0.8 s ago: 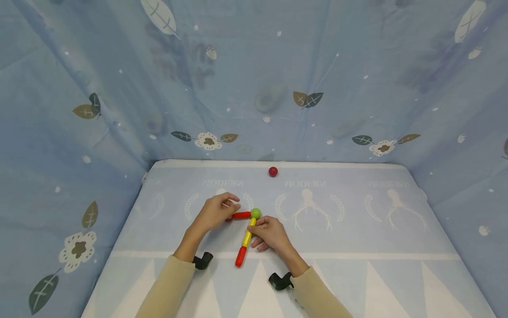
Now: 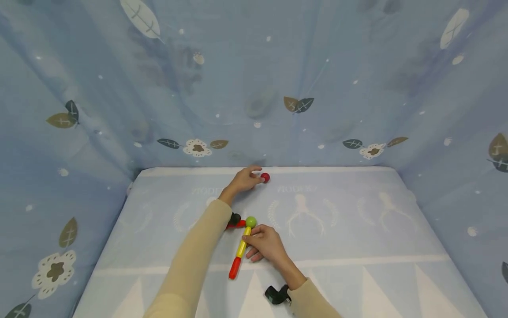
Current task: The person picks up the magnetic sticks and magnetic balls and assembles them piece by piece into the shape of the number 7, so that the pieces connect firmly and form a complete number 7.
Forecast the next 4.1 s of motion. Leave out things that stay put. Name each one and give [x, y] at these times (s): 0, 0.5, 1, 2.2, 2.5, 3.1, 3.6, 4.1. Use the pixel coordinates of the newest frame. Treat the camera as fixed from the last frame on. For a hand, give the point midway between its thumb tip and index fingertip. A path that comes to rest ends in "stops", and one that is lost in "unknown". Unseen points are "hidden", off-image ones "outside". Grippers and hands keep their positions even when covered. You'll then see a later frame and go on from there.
red magnetic ball: [265, 178] [265, 177] [259, 178] [228, 247] [226, 266] [225, 287] stops
left hand: [261, 175] [263, 177] [258, 178] [226, 248] [225, 266] [224, 291] stops

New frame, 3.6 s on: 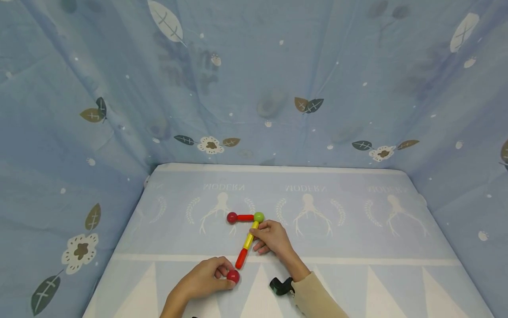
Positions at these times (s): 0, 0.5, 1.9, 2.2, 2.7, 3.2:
red magnetic ball: [233, 276] [233, 274] [233, 274] [234, 274] [249, 260] [258, 246]
red magnetic stick: [241, 258] [241, 258] [241, 258] [242, 258] [255, 245] [264, 232]
yellow magnetic stick: [251, 235] [251, 235] [251, 235] [252, 235] [264, 223] [272, 212]
green magnetic ball: [259, 216] [259, 216] [259, 216] [260, 217] [270, 205] [279, 197]
red magnetic stick: [246, 218] [246, 218] [246, 218] [247, 217] [257, 206] [266, 197]
red magnetic ball: [232, 217] [232, 217] [232, 217] [233, 217] [244, 207] [254, 196]
left hand: [232, 281] [232, 278] [233, 218] [234, 218] [245, 207] [255, 197]
right hand: [250, 231] [250, 231] [251, 231] [252, 230] [263, 219] [272, 209]

